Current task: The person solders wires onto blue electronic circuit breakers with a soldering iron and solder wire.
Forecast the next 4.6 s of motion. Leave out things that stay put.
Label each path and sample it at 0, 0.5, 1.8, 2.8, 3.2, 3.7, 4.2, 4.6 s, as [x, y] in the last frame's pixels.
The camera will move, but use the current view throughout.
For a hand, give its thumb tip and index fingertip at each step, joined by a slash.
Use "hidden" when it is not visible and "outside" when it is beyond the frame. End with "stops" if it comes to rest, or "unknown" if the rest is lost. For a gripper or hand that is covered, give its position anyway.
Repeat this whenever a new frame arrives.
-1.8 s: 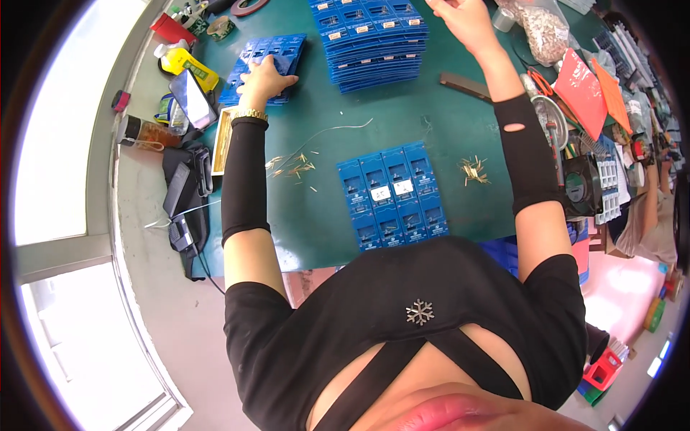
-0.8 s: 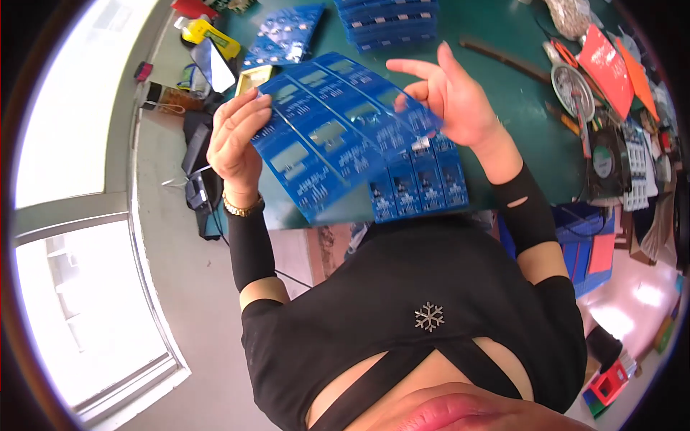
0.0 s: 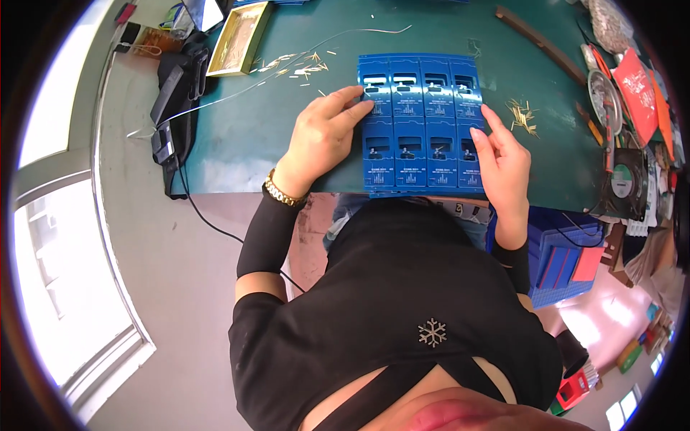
left hand: [346, 115]/[370, 104] [359, 145]/[373, 123] [326, 53]/[327, 47] [308, 47]/[320, 39] [323, 62]/[334, 59] [335, 66]/[347, 65] [337, 65]/[346, 60] [337, 68]/[344, 57]
right hand: [473, 132]/[482, 107] [477, 138]/[484, 110] [405, 186]/[383, 132] [520, 104]/[524, 101] [528, 105]/[530, 101] [476, 63]/[471, 58] [463, 69]/[463, 67] [464, 68]/[464, 67]

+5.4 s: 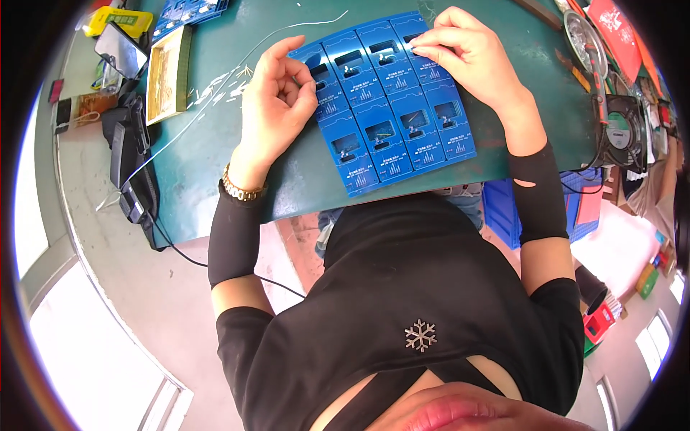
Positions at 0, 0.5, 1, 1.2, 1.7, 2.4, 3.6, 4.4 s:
left hand: [309, 86]/[301, 41] [304, 88]/[309, 39] [311, 88]/[318, 77] [302, 92]/[308, 78] [279, 111]/[311, 72] [282, 114]/[305, 75] [298, 108]/[311, 73] [300, 114]/[314, 72]
right hand: [426, 49]/[416, 42] [445, 54]/[415, 43] [506, 51]/[497, 37] [517, 74]/[514, 65] [505, 76]/[506, 70] [519, 61]/[514, 52] [428, 47]/[415, 29] [410, 35]/outside

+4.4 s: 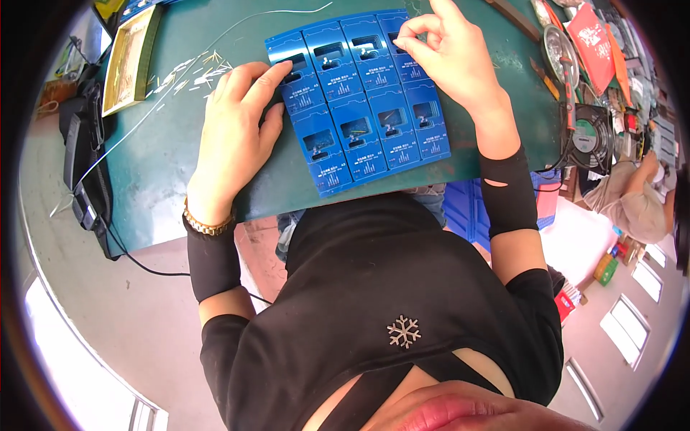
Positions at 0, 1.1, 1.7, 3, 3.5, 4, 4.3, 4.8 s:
left hand: [268, 107]/[289, 63] [274, 111]/[290, 64] [239, 89]/[240, 51] [215, 56]/[202, 53] [210, 48]/[200, 42] [239, 45]/[239, 37] [264, 58]/[264, 53] [277, 67]/[275, 62]
right hand: [401, 32]/outside [412, 30]/outside [409, 40]/outside [503, 54]/[499, 43] [485, 63]/[488, 55] [490, 65]/[493, 65] [496, 60]/[502, 61] [495, 54]/[486, 39]

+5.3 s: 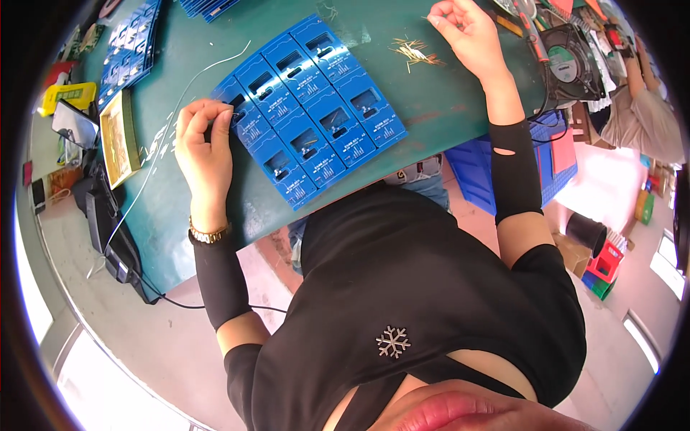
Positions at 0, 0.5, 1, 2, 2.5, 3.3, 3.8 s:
left hand: [224, 112]/[224, 109] [233, 115]/[234, 110] [218, 108]/[220, 106] [228, 111]/[226, 110] [230, 115]/[229, 114] [235, 120]/[237, 103] [273, 137]/[231, 98]
right hand: [444, 20]/outside [428, 23]/[422, 7] [435, 17]/[432, 6] [388, 18]/[375, 3] [381, 17]/outside [384, 7]/[387, 9] [383, 2]/[364, 3]

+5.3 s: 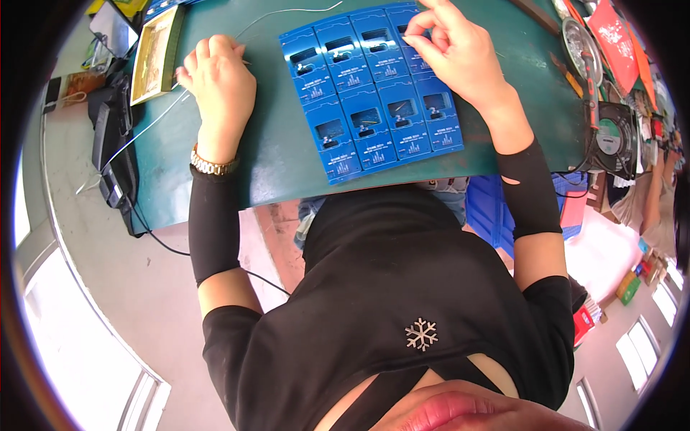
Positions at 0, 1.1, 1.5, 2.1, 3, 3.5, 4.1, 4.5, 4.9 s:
left hand: [239, 47]/[233, 48] [292, 66]/[287, 64] [294, 67]/[293, 62] [313, 101]/[293, 66] [233, 64]/[226, 65] [213, 55]/[208, 49] [220, 55]/[218, 47] [227, 55]/[227, 46] [231, 55]/[231, 46]
right hand: [412, 34]/[405, 2] [492, 60]/[495, 59] [499, 57]/[497, 59] [480, 60]/[476, 53] [503, 45]/[501, 32] [502, 48]/[498, 34] [500, 36]/[493, 25] [460, 14]/outside [448, 12]/outside

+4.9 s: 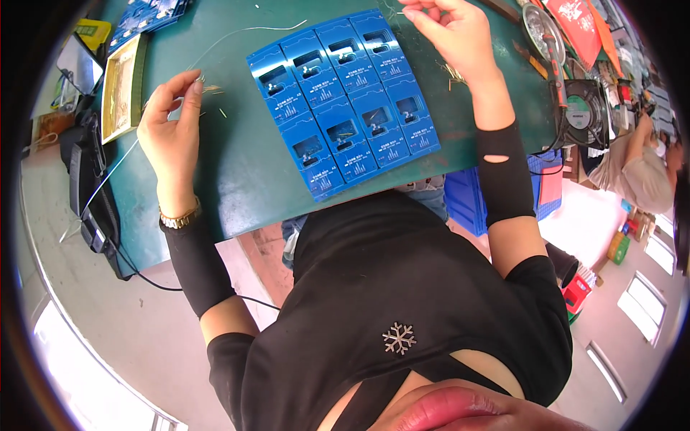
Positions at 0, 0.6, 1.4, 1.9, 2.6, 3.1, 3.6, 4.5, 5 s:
left hand: [196, 83]/[196, 74] [200, 89]/[198, 80] [211, 85]/[207, 77] [207, 82]/[205, 72] [213, 84]/[214, 78] [210, 85]/[211, 79] [215, 84]/[216, 79] [235, 84]/[239, 69] [300, 80]/[266, 32]
right hand: [408, 14]/[404, 2] [416, 32]/[418, 28] [349, 33]/[353, 32] [348, 38]/[353, 37] [353, 40]/[354, 38] [350, 45]/[354, 41] [351, 40]/[351, 38] [352, 50]/[342, 47] [303, 70]/[295, 65]

